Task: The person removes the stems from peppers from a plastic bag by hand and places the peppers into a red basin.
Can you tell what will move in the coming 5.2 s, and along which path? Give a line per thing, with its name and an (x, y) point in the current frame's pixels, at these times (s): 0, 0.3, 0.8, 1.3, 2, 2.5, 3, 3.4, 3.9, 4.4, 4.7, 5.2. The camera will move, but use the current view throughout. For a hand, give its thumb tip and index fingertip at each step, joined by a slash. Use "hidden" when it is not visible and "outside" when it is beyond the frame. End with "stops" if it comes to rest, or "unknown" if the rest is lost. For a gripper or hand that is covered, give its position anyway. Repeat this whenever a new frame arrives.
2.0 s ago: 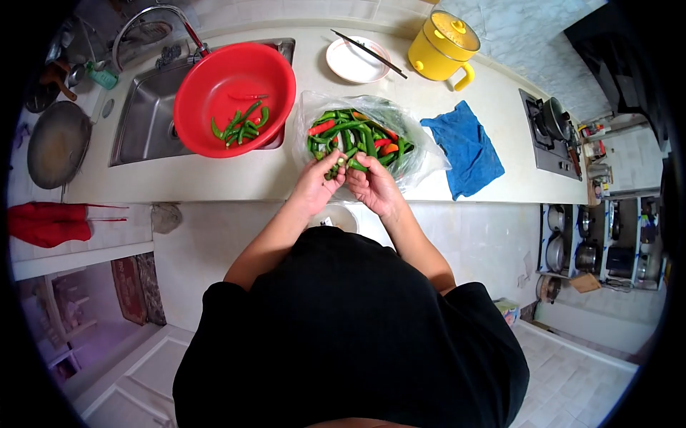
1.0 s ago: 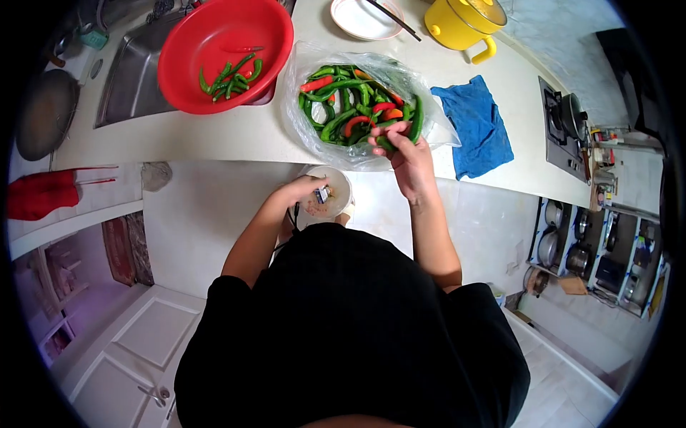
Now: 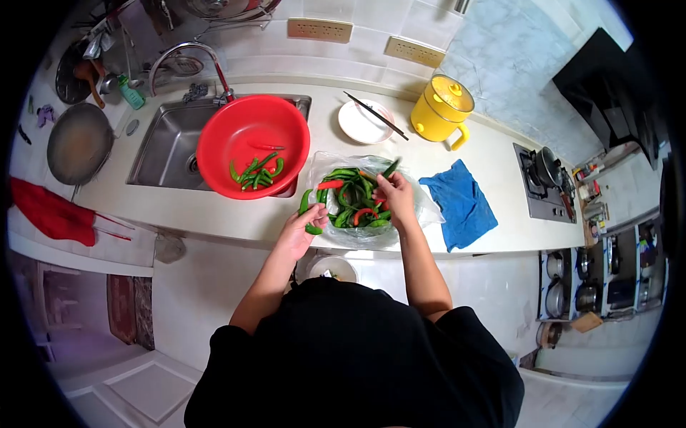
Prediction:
curved green pepper: (304, 200) (335, 193) (331, 197) (319, 199) (339, 200) (347, 201) (357, 206) (361, 208) (362, 213) (344, 197) (345, 199) (270, 138)
short green pepper: (313, 229) (346, 220) (340, 224) (327, 226) (341, 228) (348, 229) hidden hidden hidden hidden hidden hidden
long dark green pepper: (390, 169) (387, 185) (377, 185) (369, 190) (384, 193) (382, 192) (385, 193) (379, 190) (377, 191) (375, 191) (357, 205) (355, 206)
left hand: (314, 208)/(321, 206) (353, 198)/(354, 192) (345, 204)/(345, 204) (337, 208)/(338, 204) (351, 212)/(350, 208) (356, 213)/(357, 209) (359, 214)/(357, 209) (361, 218)/(358, 213) (362, 222)/(358, 220) (350, 207)/(346, 205) (349, 205)/(349, 202) (274, 144)/(277, 139)
right hand: (378, 178)/(379, 180) (372, 186)/(367, 188) (366, 192)/(357, 200) (350, 196)/(347, 202) (364, 200)/(362, 208) (369, 201)/(365, 208) (369, 200)/(368, 206) (369, 202)/(367, 208) (363, 208)/(366, 216) (358, 196)/(355, 202) stops

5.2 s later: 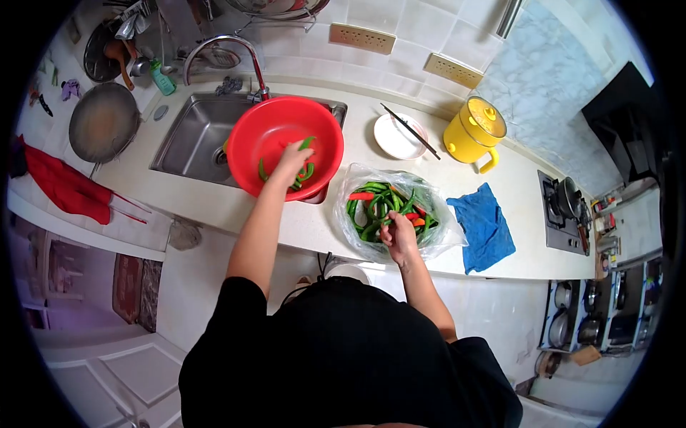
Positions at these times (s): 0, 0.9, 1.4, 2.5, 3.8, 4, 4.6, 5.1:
curved green pepper: (307, 143) (281, 171) (237, 196) (317, 197) hidden hidden hidden hidden
short green pepper: hidden (280, 196) (242, 219) (305, 225) hidden hidden hidden hidden
long dark green pepper: (386, 221) (313, 146) (299, 145) (305, 204) hidden hidden hidden hidden
slender green pepper: hidden hidden hidden hidden hidden (373, 224) (380, 201) (347, 218)
left hand: (310, 150)/(313, 145) (273, 174)/(282, 177) (238, 205)/(245, 201) (306, 209)/(321, 206) (284, 150)/(289, 152) (332, 190)/(331, 174) (373, 194)/(382, 201) (338, 189)/(349, 196)
right hand: (393, 212)/(389, 219) (309, 158)/(309, 157) (303, 148)/(309, 150) (317, 217)/(319, 207) (374, 221)/(379, 216) (379, 225)/(382, 225) (369, 217)/(387, 194) (353, 200)/(344, 208)

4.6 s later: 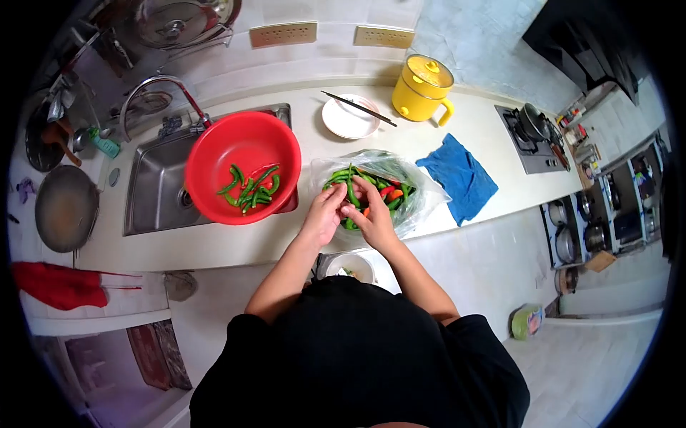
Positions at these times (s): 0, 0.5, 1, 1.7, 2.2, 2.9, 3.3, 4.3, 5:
slender green pepper: (352, 189) (326, 217) (284, 191) hidden hidden hidden hidden hidden hidden
small green pepper: hidden hidden hidden hidden hidden (340, 209) (319, 216) (320, 214) hidden
bunch of pepper stems: hidden hidden (261, 206) (267, 216) (305, 212) hidden hidden hidden (276, 214)
left hand: (342, 184)/(354, 188) (306, 191)/(319, 194) (254, 202)/(261, 198) (260, 207)/(268, 202) (302, 200)/(309, 200) (327, 192)/(332, 193) (309, 199)/(316, 207) (314, 213)/(314, 214) (272, 199)/(279, 195)
right hand: (346, 209)/(356, 179) (325, 197)/(319, 208) (287, 181)/(275, 189) (282, 178)/(279, 169) (372, 197)/(379, 194) (341, 200)/(339, 210) (324, 210)/(321, 225) (322, 226)/(322, 209) (377, 170)/(385, 164)

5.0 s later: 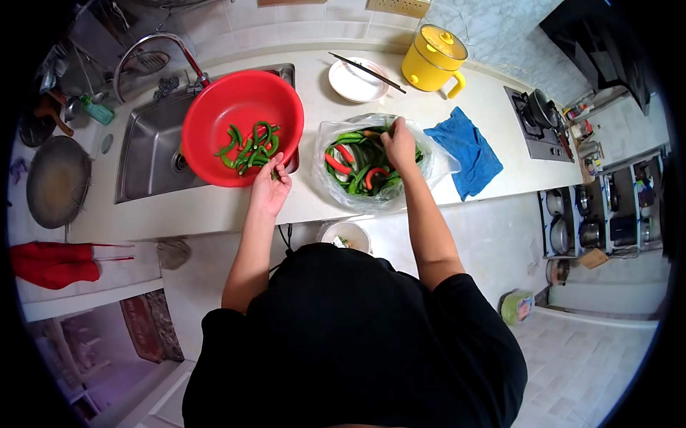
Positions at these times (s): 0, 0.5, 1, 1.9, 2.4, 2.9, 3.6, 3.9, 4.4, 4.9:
orange-green pepper: (374, 134) hidden hidden (354, 193) (367, 200) (354, 196) (366, 181) (370, 172) (370, 161) (370, 152)
thin red pepper: hidden hidden hidden (379, 215) (388, 221) hidden hidden hidden (404, 195) hidden
bunch of pepper stems: (275, 174) (294, 178) (305, 177) hidden hidden hidden hidden hidden hidden (312, 190)
left hand: (273, 159)/(280, 155) (295, 162)/(301, 160) (306, 162)/(313, 161) (333, 151)/(342, 165) (348, 160)/(359, 170) (351, 185)/(349, 195) (367, 168)/(361, 183) (364, 157)/(364, 175) (352, 146)/(359, 161) (308, 173)/(324, 178)
right hand: (385, 135)/(394, 129) (375, 130)/(378, 127) (375, 154)/(373, 137) (341, 175)/(342, 185) (354, 180)/(348, 184) (360, 203)/(363, 190) (376, 187)/(372, 171) (378, 180)/(376, 162) (404, 147)/(392, 145) (361, 130)/(350, 131)

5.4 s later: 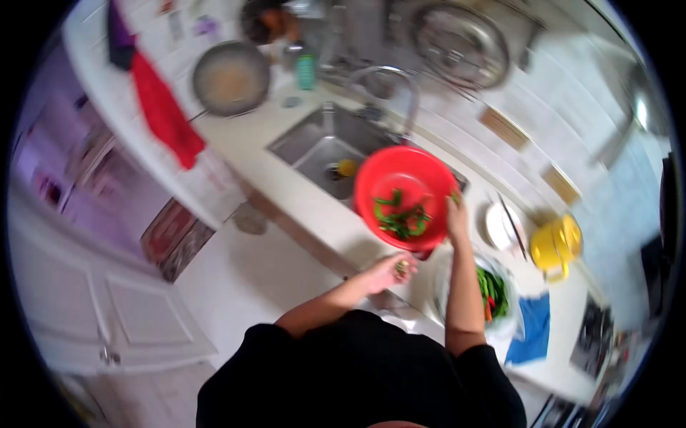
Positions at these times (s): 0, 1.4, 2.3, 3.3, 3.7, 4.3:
bunch of pepper stems: (402, 269) (400, 253) hidden hidden hidden hidden
thick green pepper: hidden hidden (491, 306) (511, 311) (491, 324) (494, 319)
left hand: (406, 254)/(415, 262) (406, 246)/(411, 250) (433, 352)/(432, 334) (499, 300)/(497, 302) (497, 328)/(491, 318) (489, 291)/(482, 310)
right hand: (449, 198)/(454, 190) (454, 210)/(463, 201) (493, 312)/(498, 303) (504, 313)/(506, 306) (500, 316)/(494, 325) (505, 310)/(495, 315)

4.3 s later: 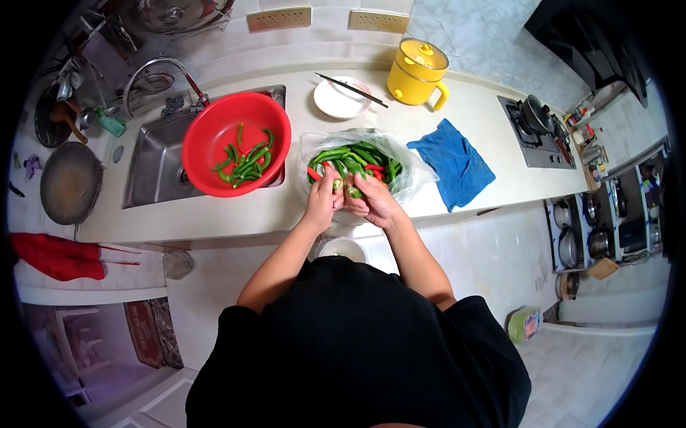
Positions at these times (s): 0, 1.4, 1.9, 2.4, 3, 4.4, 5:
red pepper: hidden (348, 160) (365, 164) (331, 178) hidden hidden hidden
long red pepper: (314, 173) (314, 173) (314, 173) (314, 173) (314, 173) (350, 160) (337, 158)
small bunch of green pepper stems: (338, 185) (313, 198) (337, 180) (308, 187) (277, 196) (334, 185) (300, 187)
left hand: (326, 168)/(338, 190) (313, 181)/(322, 189) (347, 175)/(342, 183) (322, 182)/(323, 192) (269, 179)/(286, 180) (335, 187)/(333, 180) (321, 186)/(325, 192)
right hand: (358, 174)/(354, 185) (347, 175)/(348, 176) (357, 161)/(353, 175) (331, 166)/(335, 179) (332, 161)/(338, 159) (337, 167)/(343, 172) (329, 166)/(337, 173)

